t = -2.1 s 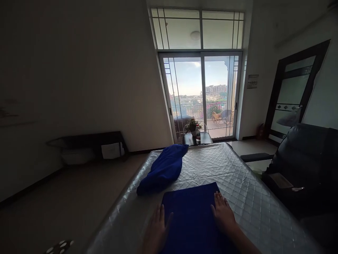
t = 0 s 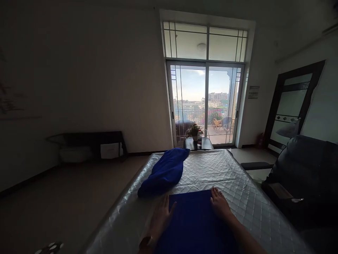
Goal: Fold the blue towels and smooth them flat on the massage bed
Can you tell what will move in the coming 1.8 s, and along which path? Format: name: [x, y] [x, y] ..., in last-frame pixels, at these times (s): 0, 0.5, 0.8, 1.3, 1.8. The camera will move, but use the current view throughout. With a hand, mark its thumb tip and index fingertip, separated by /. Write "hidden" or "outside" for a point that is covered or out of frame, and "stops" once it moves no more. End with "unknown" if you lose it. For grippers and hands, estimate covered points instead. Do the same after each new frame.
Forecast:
left hand: [175, 203]/[169, 195] [203, 201]/[199, 192] [205, 201]/[199, 192] [178, 200]/[171, 193] [182, 198]/[174, 192]

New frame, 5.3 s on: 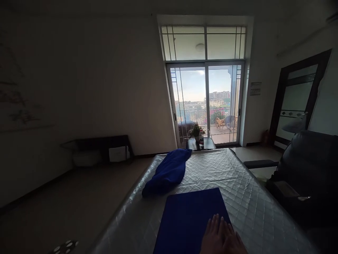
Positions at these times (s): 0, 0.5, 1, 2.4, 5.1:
right hand: [225, 243]/[219, 228] [220, 247]/[219, 229] [221, 247]/[218, 230] [221, 248]/[218, 230] [222, 251]/[219, 231]

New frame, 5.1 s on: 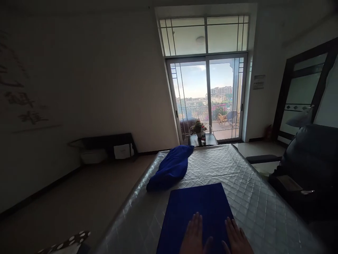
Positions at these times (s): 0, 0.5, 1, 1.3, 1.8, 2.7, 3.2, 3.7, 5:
left hand: [206, 240]/[201, 217] [202, 241]/[201, 221] [177, 235]/[173, 216] [221, 219]/[218, 202] [192, 211]/[189, 201] [188, 209]/[180, 200] [215, 196]/[211, 187] [177, 198]/[171, 192] [178, 205]/[172, 198]
right hand: [224, 242]/[221, 223] [223, 242]/[221, 223] [222, 233]/[220, 217] [218, 211]/[215, 199] [217, 208]/[217, 197] [214, 193]/[216, 184] [215, 195]/[216, 185] [215, 193]/[216, 185] [218, 209]/[217, 197]

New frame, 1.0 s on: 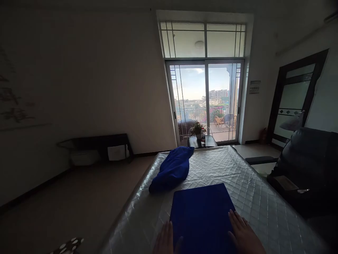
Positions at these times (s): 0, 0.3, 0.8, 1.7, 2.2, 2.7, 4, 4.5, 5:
left hand: [184, 234]/[180, 215] [228, 216]/[223, 201] [198, 209]/[194, 200] [194, 208]/[185, 200] [220, 195]/[215, 187] [182, 198]/[175, 192] [184, 205]/[177, 198] [233, 232]/[228, 212] [181, 247]/[178, 227]
right hand: [229, 230]/[225, 214] [224, 209]/[220, 198] [223, 206]/[222, 196] [218, 192]/[219, 184] [219, 194]/[219, 185] [219, 192]/[219, 184] [224, 207]/[221, 196] [228, 233]/[224, 213] [230, 232]/[227, 215]

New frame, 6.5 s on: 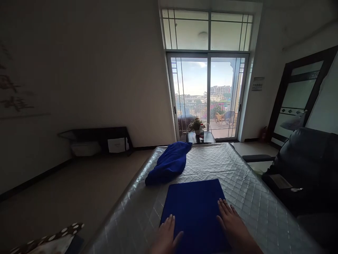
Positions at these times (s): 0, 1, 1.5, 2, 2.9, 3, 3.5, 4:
left hand: [178, 232]/[177, 217] [173, 218]/[168, 206] [173, 218]/[168, 206] [218, 189]/[213, 182] [181, 191]/[174, 185] [180, 191]/[174, 185] [217, 192]/[214, 183] [183, 192]/[178, 185]
right hand: [217, 216]/[216, 204] [215, 212]/[216, 201] [211, 187]/[212, 180] [215, 189]/[212, 181] [212, 190]/[212, 181] [211, 191]/[212, 182] [213, 194]/[211, 184] [212, 191]/[212, 183]

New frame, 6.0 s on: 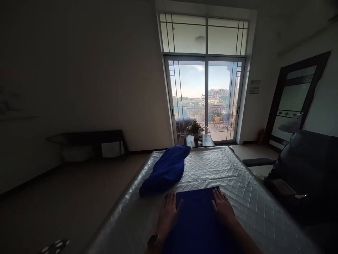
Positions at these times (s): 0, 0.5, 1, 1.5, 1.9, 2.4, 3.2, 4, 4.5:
left hand: [180, 202]/[176, 194] [182, 200]/[175, 194] [211, 198]/[207, 190] [170, 202]/[163, 195] [217, 202]/[214, 192] unknown
right hand: [213, 201]/[213, 191] [212, 196]/[212, 187] [213, 197]/[212, 188] [214, 198]/[213, 188] [215, 206]/[213, 193] [214, 204]/[214, 193] [220, 224]/[215, 208] [219, 228]/[218, 213] [226, 253]/[222, 232]

